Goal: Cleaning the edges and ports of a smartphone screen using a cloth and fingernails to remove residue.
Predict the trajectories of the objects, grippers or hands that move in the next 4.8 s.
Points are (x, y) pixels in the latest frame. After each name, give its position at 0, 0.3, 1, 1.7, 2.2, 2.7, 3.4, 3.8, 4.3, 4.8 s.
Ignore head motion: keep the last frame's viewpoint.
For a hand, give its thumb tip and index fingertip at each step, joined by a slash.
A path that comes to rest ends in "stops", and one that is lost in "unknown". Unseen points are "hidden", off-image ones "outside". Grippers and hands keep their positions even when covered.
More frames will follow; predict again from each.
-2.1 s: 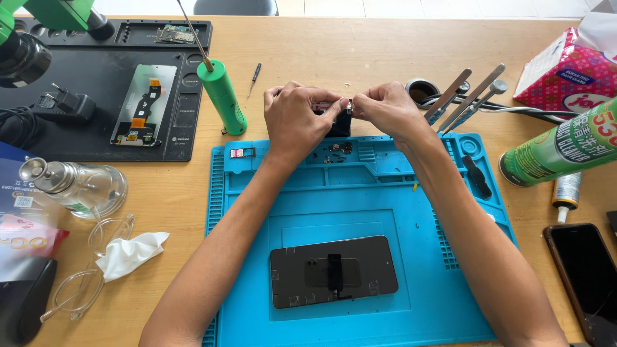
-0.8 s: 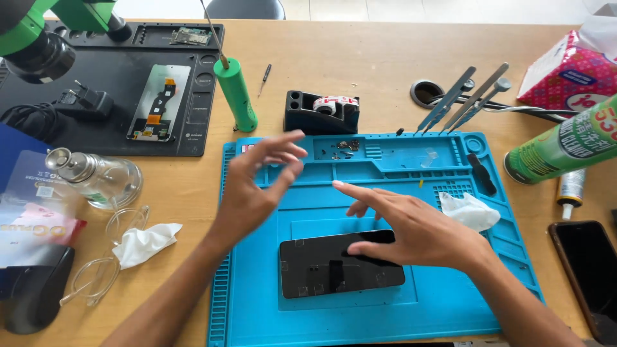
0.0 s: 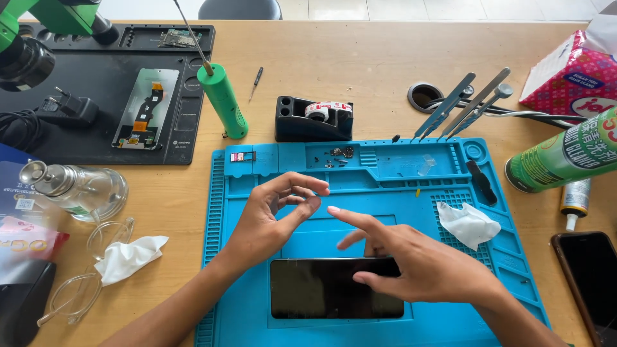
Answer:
black smartphone: (336, 287) (340, 287) (321, 206) (314, 207) (322, 215) (333, 226) (335, 227) (331, 231) stops
small piece of clear tape: hidden hidden hidden hidden hidden (401, 143) (399, 141) (387, 167) (371, 199) (355, 232)
left hand: (320, 203)/(327, 189) (307, 189)/(317, 184) (342, 229)/(319, 172) (336, 227)/(314, 172) (339, 235)/(320, 174) (350, 248)/(333, 182) (350, 250)/(334, 182) (340, 233)/(326, 190) (343, 234)/(335, 194) (355, 244)/(355, 228)
right hand: (356, 279)/(330, 210) (357, 264)/(341, 190) (353, 231)/(388, 160) (353, 241)/(387, 155) (352, 243)/(386, 156) (377, 208)/(400, 146) (368, 222)/(399, 142) (388, 215)/(380, 211) (372, 233)/(364, 233) (361, 246)/(353, 236)

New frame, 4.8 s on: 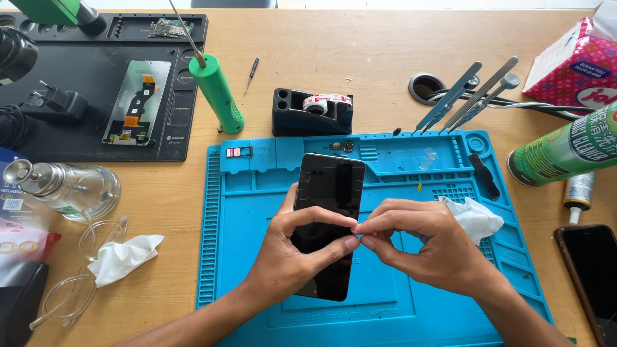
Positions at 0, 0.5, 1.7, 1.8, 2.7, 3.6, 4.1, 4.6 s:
black smartphone: (327, 227) (329, 229) (333, 233) (332, 232) (336, 234) (337, 233) (335, 235) (338, 238)
small piece of clear tape: (356, 228) (353, 227) (370, 222) (369, 223) (367, 225) (366, 224) (367, 227) (367, 235)
left hand: (356, 241)/(356, 224) (356, 244)/(355, 232) (358, 251)/(323, 164) (359, 251)/(320, 159) (363, 257)/(332, 169) (365, 262)/(333, 179) (362, 260)/(323, 176) (362, 264)/(317, 166)
right hand: (362, 242)/(354, 233) (364, 245)/(349, 224) (379, 220)/(379, 229) (378, 222)/(379, 230) (372, 225)/(376, 229) (368, 227)/(380, 225) (373, 229)/(380, 229) (373, 238)/(379, 238)

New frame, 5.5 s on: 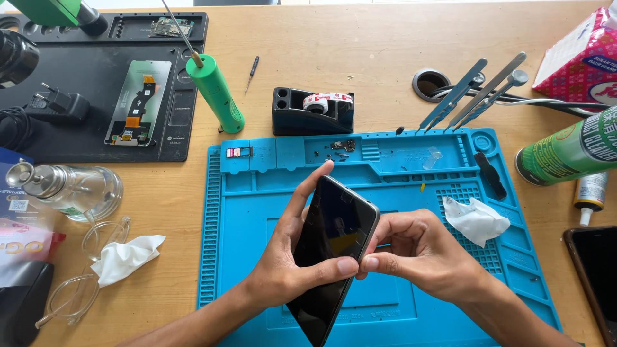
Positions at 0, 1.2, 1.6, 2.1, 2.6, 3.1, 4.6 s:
black smartphone: (331, 254) (340, 287) (288, 210) (296, 221) (295, 224) (292, 223) (358, 267)
left hand: (353, 260)/(329, 161) (360, 304)/(377, 203) (305, 199)/(262, 146) (325, 219)/(320, 195) (319, 218)/(318, 191) (316, 213)/(311, 182) (341, 245)/(368, 241)
right hand: (366, 262)/(365, 260) (358, 254)/(375, 254) (350, 223)/(347, 222) (337, 240)/(327, 258) (337, 242)/(340, 263) (337, 240)/(344, 265) (400, 170)/(372, 208)

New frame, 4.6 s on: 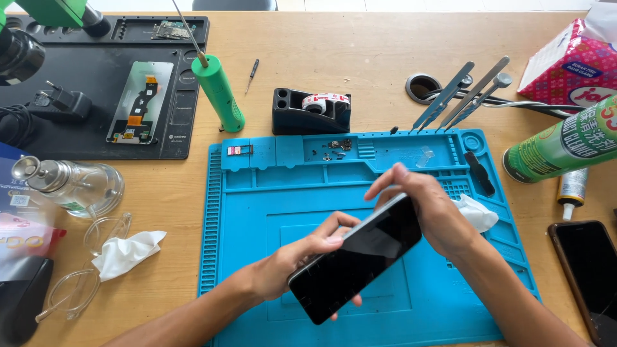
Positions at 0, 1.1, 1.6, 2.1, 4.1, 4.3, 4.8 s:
black smartphone: (357, 258) (317, 195) (320, 196) (326, 182) (330, 238) (325, 220) (317, 215)
white cleaning cloth: (477, 213) (477, 213) (477, 213) (477, 213) (477, 213) (477, 213) (421, 199)
left hand: (341, 236)/(366, 234) (281, 195)/(326, 173) (284, 196)/(328, 178) (303, 202)/(306, 151) (361, 270)/(321, 191) (352, 263)/(307, 162) (269, 193)/(344, 181)
right hand: (396, 166)/(369, 203) (413, 165)/(395, 173) (421, 158)/(395, 147) (349, 221)/(340, 176) (409, 201)/(416, 197) (453, 155)/(447, 172) (429, 209)/(423, 199)

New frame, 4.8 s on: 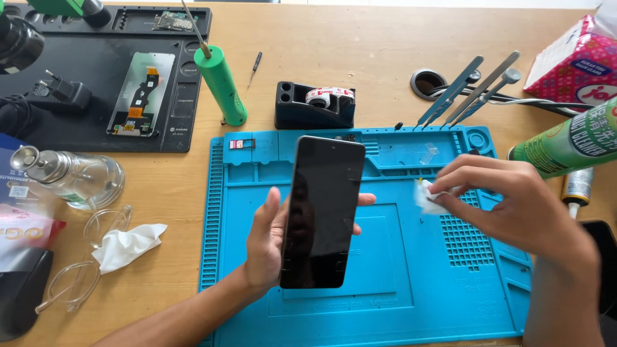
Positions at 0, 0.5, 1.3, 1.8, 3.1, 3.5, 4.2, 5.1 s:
white cleaning cloth: (432, 197) (334, 236) (324, 293) (335, 253) (334, 235) (336, 239) (384, 228) (409, 190)
left hand: (274, 189)/(350, 177) (284, 190)/(348, 184) (276, 184)/(338, 171) (291, 206)/(332, 189) (283, 188)/(343, 179) (285, 192)/(343, 179) (272, 186)/(340, 171) (273, 181)/(337, 169)
right hand: (435, 207)/(429, 197) (345, 254)/(332, 253) (344, 301)/(338, 299) (343, 250)/(349, 247) (344, 249)/(344, 248) (344, 254)/(343, 249) (386, 201)/(380, 195) (420, 167)/(421, 151)

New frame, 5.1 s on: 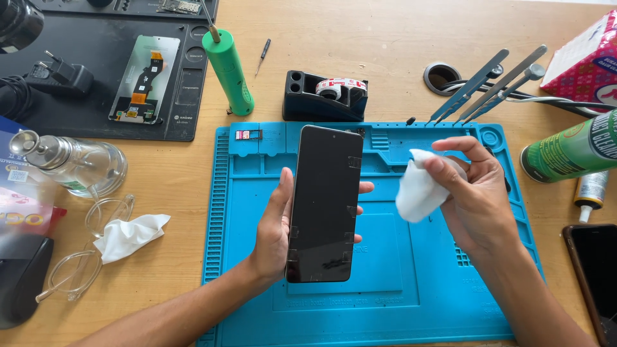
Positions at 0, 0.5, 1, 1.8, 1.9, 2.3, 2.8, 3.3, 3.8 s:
black smartphone: (324, 203) (328, 208) (332, 210) (338, 216) (338, 216) (338, 218) (335, 216) (326, 202) (330, 209)
white cleaning cloth: (423, 187) (436, 164) (423, 166) stops
left hand: (284, 174)/(349, 163) (289, 175)/(352, 166) (296, 177)/(360, 172) (313, 188)/(369, 183) (313, 187)/(369, 182) (307, 183)/(368, 180) (287, 175)/(363, 174) (297, 177)/(350, 167) (303, 189)/(343, 160)
right hand: (436, 164)/(436, 147) (476, 140)/(464, 142) (499, 132)/(458, 141) (486, 141)/(476, 155) (496, 136)/(468, 157) (472, 146)/(470, 146) (509, 135)/(484, 183) (458, 149)/(461, 140) (404, 177)/(392, 176)

